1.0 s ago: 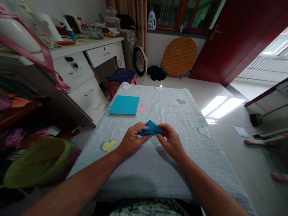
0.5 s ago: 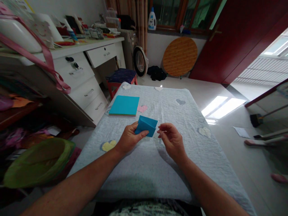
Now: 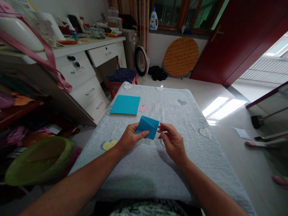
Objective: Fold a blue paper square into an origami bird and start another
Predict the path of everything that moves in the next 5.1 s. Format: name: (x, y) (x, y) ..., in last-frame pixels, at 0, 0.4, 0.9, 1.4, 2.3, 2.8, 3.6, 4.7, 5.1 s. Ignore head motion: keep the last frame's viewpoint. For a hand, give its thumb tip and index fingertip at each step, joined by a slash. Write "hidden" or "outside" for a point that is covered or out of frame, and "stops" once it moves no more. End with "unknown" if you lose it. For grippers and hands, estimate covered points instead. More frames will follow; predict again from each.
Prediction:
folded blue origami paper: (148, 127) (148, 128) (149, 129) (149, 129) (151, 134) (150, 134) (150, 135) (149, 132) (149, 130)
left hand: (151, 132)/(150, 132) (151, 133)/(150, 133) (151, 136)/(151, 133) (151, 136)/(153, 130) (152, 141)/(151, 142) (150, 141)/(152, 143) (150, 143)/(151, 142) (149, 139)/(151, 139) (150, 138)/(149, 136)
right hand: (161, 133)/(160, 124) (161, 135)/(158, 126) (161, 134)/(161, 126) (162, 134)/(160, 127) (163, 135)/(158, 135) (159, 137)/(156, 137) (162, 137)/(157, 137) (157, 137)/(159, 137) (159, 135)/(158, 135)

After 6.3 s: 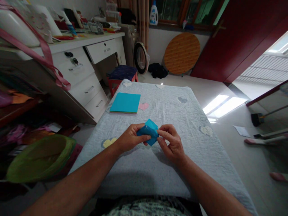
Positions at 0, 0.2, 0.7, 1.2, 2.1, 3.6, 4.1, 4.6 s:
left hand: (153, 138)/(152, 136) (153, 139)/(149, 138) (152, 138)/(150, 137) (152, 136)/(147, 135) (151, 141)/(155, 134) (153, 142)/(153, 140) (150, 139)/(150, 139) (152, 144)/(154, 144)
right hand: (159, 138)/(154, 133) (158, 138)/(153, 131) (158, 139)/(154, 129) (160, 139)/(156, 131) (160, 138)/(155, 133) (161, 133)/(157, 131) (160, 134)/(154, 131) (157, 137)/(152, 136)

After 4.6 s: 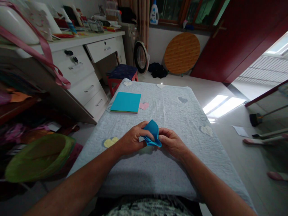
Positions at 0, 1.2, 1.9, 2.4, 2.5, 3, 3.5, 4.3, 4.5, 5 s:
folded blue origami paper: (153, 133) (155, 139) (157, 141) (152, 130) (152, 129) (150, 128) (151, 131) (152, 130) (153, 130) (152, 128)
left hand: (153, 143)/(155, 143) (152, 143)/(156, 146) (155, 148)/(160, 151) (155, 137)/(156, 137) (155, 135)/(154, 134) (155, 137)/(155, 136) (153, 137)/(153, 136) (151, 137)/(154, 136) (151, 136)/(155, 130) (154, 137)/(152, 134)
right hand: (158, 137)/(154, 136) (159, 135)/(160, 140) (158, 135)/(162, 140) (163, 133)/(164, 131) (162, 135)/(162, 133) (160, 136)/(158, 132) (161, 136)/(159, 134) (160, 138)/(155, 137) (160, 138)/(155, 138) (158, 136)/(156, 134)

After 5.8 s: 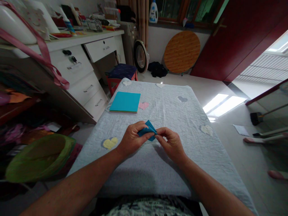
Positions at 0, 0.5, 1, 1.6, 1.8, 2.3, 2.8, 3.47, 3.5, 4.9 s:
folded blue origami paper: (149, 130) (150, 130) (149, 133) (149, 136) (150, 134) (158, 135) (156, 127) (157, 126) (157, 126) (155, 124)
left hand: (154, 133)/(150, 137) (154, 134)/(151, 133) (155, 132)/(150, 135) (149, 125)/(151, 129) (145, 121)/(151, 126) (158, 136)/(160, 134) (153, 129)/(151, 124) (153, 132)/(151, 123) stops
right hand: (156, 136)/(154, 136) (155, 136)/(155, 138) (155, 136)/(155, 140) (157, 134)/(156, 139) (158, 131)/(159, 137) (155, 135)/(152, 141) (159, 130)/(160, 134) (160, 129)/(159, 129) (160, 129)/(159, 129) (162, 130)/(164, 125)

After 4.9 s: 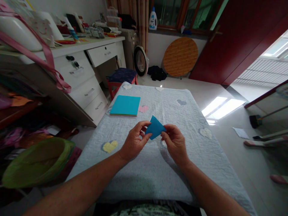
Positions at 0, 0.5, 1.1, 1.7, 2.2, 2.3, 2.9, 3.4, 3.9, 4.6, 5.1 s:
left hand: (151, 134)/(151, 124) (151, 135)/(151, 125) (149, 135)/(154, 128) (151, 135)/(156, 133) (152, 137)/(158, 134) (153, 138)/(159, 135) (154, 138)/(160, 136) (152, 138)/(160, 135) (152, 137)/(160, 135) (150, 138)/(152, 137) (151, 138)/(152, 134)
right hand: (162, 133)/(163, 128) (162, 132)/(163, 129) (162, 132)/(163, 128) (163, 132)/(166, 129) (165, 132)/(165, 131) (165, 132)/(166, 131) (163, 134)/(161, 131) (161, 136)/(160, 131) (161, 136)/(160, 131) (160, 140)/(155, 135) (161, 139)/(154, 132)

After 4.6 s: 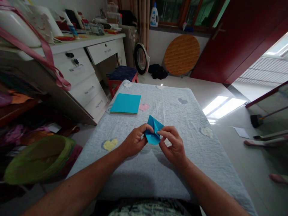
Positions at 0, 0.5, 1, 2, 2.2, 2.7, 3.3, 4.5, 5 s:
left hand: (151, 137)/(153, 135) (151, 136)/(153, 133) (156, 138)/(152, 140) (156, 137)/(157, 138) (156, 138)/(156, 137) (156, 135)/(158, 132) (157, 139)/(156, 141) (155, 137)/(154, 139) (154, 137)/(153, 136)
right hand: (161, 139)/(156, 133) (161, 138)/(155, 130) (161, 135)/(166, 132) (160, 138)/(157, 131) (161, 137)/(159, 131) (162, 136)/(159, 130) (160, 139)/(155, 135) (159, 139)/(157, 137) (160, 136)/(160, 137)

